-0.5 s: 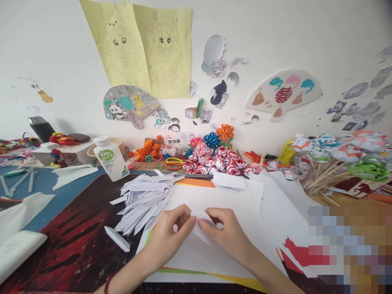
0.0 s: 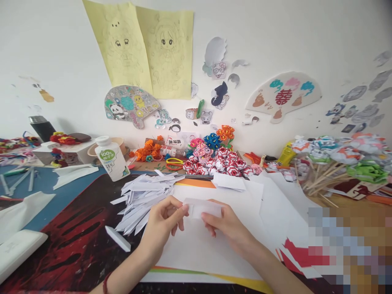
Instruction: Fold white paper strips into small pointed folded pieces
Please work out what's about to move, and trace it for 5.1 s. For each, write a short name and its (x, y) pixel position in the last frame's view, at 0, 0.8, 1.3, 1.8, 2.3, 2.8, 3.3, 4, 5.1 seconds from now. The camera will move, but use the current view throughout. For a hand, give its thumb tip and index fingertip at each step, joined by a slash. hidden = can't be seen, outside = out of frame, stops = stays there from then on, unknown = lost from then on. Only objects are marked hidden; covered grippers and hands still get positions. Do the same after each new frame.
small white paper strip: (202, 210) (210, 208) (203, 206) (205, 206) (201, 206) (205, 205) stops
left hand: (188, 204)/(183, 213) (199, 221)/(195, 230) (196, 224)/(189, 234) (192, 224)/(202, 222) (192, 219)/(194, 222) (193, 218)/(195, 221) (194, 219)/(196, 219) (197, 215)/(192, 227) (202, 226)/(199, 239)
right hand: (202, 213)/(201, 213) (200, 220)/(200, 225) (199, 221)/(197, 225) (203, 219)/(208, 227) (199, 225)/(200, 227) (198, 224)/(196, 224) (198, 222)/(195, 225) (200, 220)/(199, 225) (201, 221)/(203, 228)

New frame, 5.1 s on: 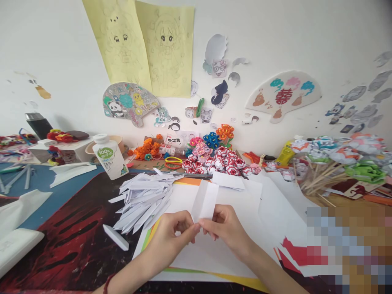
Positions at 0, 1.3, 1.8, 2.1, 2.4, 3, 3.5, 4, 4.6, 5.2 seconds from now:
small white paper strip: (205, 203) (206, 209) (204, 228) (201, 233) (203, 232) (204, 230) stops
left hand: (201, 225)/(198, 238) (195, 215)/(191, 226) (194, 214)/(192, 214) (186, 215)/(186, 221) (188, 216)/(189, 221) (197, 215)/(192, 222) (196, 215)/(191, 223) (195, 214)/(189, 224) (193, 212)/(191, 223) (197, 221)/(192, 235)
right hand: (200, 220)/(202, 227) (198, 225)/(200, 228) (196, 222)/(195, 223) (194, 224)/(210, 232) (196, 219)/(211, 229) (197, 221)/(200, 236) (195, 224)/(207, 236) (197, 220)/(210, 234) (198, 223)/(215, 233) (198, 222)/(202, 241)

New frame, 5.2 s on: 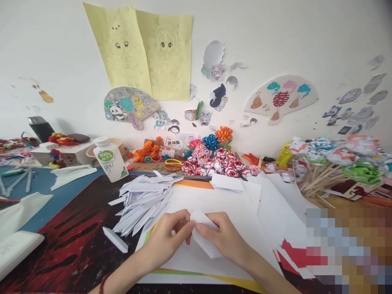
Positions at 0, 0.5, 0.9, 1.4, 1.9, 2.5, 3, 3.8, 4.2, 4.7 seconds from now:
small white paper strip: (205, 233) (207, 231) (207, 229) (196, 205) (207, 210) (203, 211) (191, 196) (197, 203) stops
left hand: (195, 222)/(190, 237) (198, 222)/(189, 240) (196, 220)/(193, 233) (185, 202)/(181, 210) (194, 217)/(191, 228) (193, 220)/(185, 233) (186, 207)/(182, 220) (192, 214)/(190, 225) stops
right hand: (197, 223)/(201, 242) (198, 220)/(205, 236) (199, 222)/(205, 237) (202, 214)/(197, 206) (198, 220)/(195, 221) (198, 224)/(201, 226) (201, 218)/(201, 220) (199, 217)/(200, 226) (200, 218)/(200, 229) (200, 215)/(202, 231)

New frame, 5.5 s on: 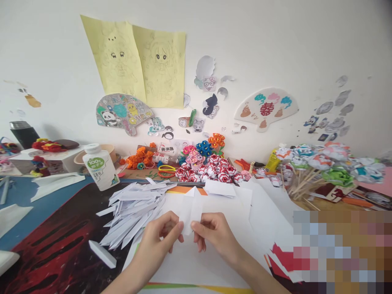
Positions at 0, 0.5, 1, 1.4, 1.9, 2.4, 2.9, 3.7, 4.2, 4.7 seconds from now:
small white paper strip: (191, 211) (187, 216) (183, 215) (185, 217) (184, 218) (182, 216) (186, 218) (189, 224) (189, 223) (187, 221)
left hand: (186, 222)/(182, 235) (189, 229)/(184, 238) (188, 225)/(184, 235) (190, 227)/(187, 239) (190, 228)/(186, 240) (188, 226)/(182, 238) (190, 228)/(187, 243) (191, 235)/(186, 248) stops
right hand: (193, 222)/(197, 240) (191, 230)/(192, 243) (189, 241)/(185, 242) (188, 246)/(186, 244) (190, 237)/(191, 248) (192, 227)/(194, 244) (189, 246)/(184, 245) (193, 248)/(185, 250) (193, 249)/(186, 250) (193, 246)/(193, 247)

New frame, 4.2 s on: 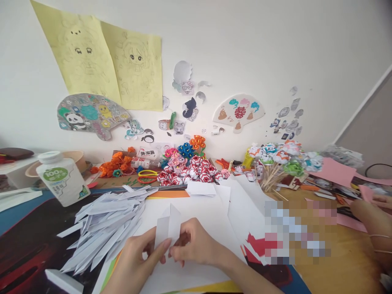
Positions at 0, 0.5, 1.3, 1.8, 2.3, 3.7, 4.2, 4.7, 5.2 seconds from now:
small white paper strip: (168, 229) (166, 226) (167, 228) (157, 216) (169, 223) (165, 218) (170, 215) (172, 217) (172, 219)
left hand: (171, 240)/(166, 257) (172, 238)/(165, 255) (174, 242)/(167, 255) (165, 234)/(159, 245) (170, 239)/(165, 254) (164, 234)/(164, 232) (164, 231)/(163, 236) (163, 233)/(162, 236) (165, 235)/(163, 240)
right hand: (172, 255)/(164, 258) (172, 251)/(172, 253) (173, 250)/(173, 253) (179, 230)/(178, 234) (174, 244)/(175, 248) (168, 240)/(172, 240) (171, 241)/(174, 237) (169, 245)/(165, 237) (170, 244)/(166, 242)

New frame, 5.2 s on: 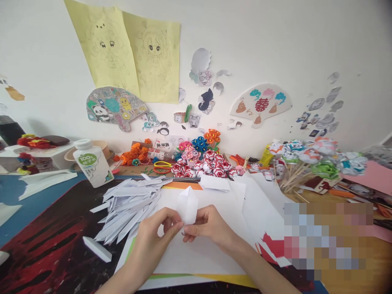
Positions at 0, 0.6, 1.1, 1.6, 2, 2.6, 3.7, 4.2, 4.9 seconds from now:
small white paper strip: (188, 208) (187, 207) (186, 212) (188, 211) (190, 210) (191, 209) (185, 214) (185, 223) (184, 228)
left hand: (181, 222)/(178, 226) (181, 218)/(179, 216) (183, 219)/(175, 232) (182, 217)/(176, 235) (188, 224)/(181, 239) (188, 225)/(179, 240) (178, 218)/(172, 228) (172, 222)/(172, 223) (174, 223)/(178, 224)
right hand: (186, 231)/(182, 229) (186, 228)/(180, 223) (184, 229)/(180, 225) (186, 226)/(184, 227) (188, 223)/(186, 226) (188, 224)/(186, 224) (189, 218)/(185, 212) (193, 219)/(194, 219) (194, 224)/(190, 223)

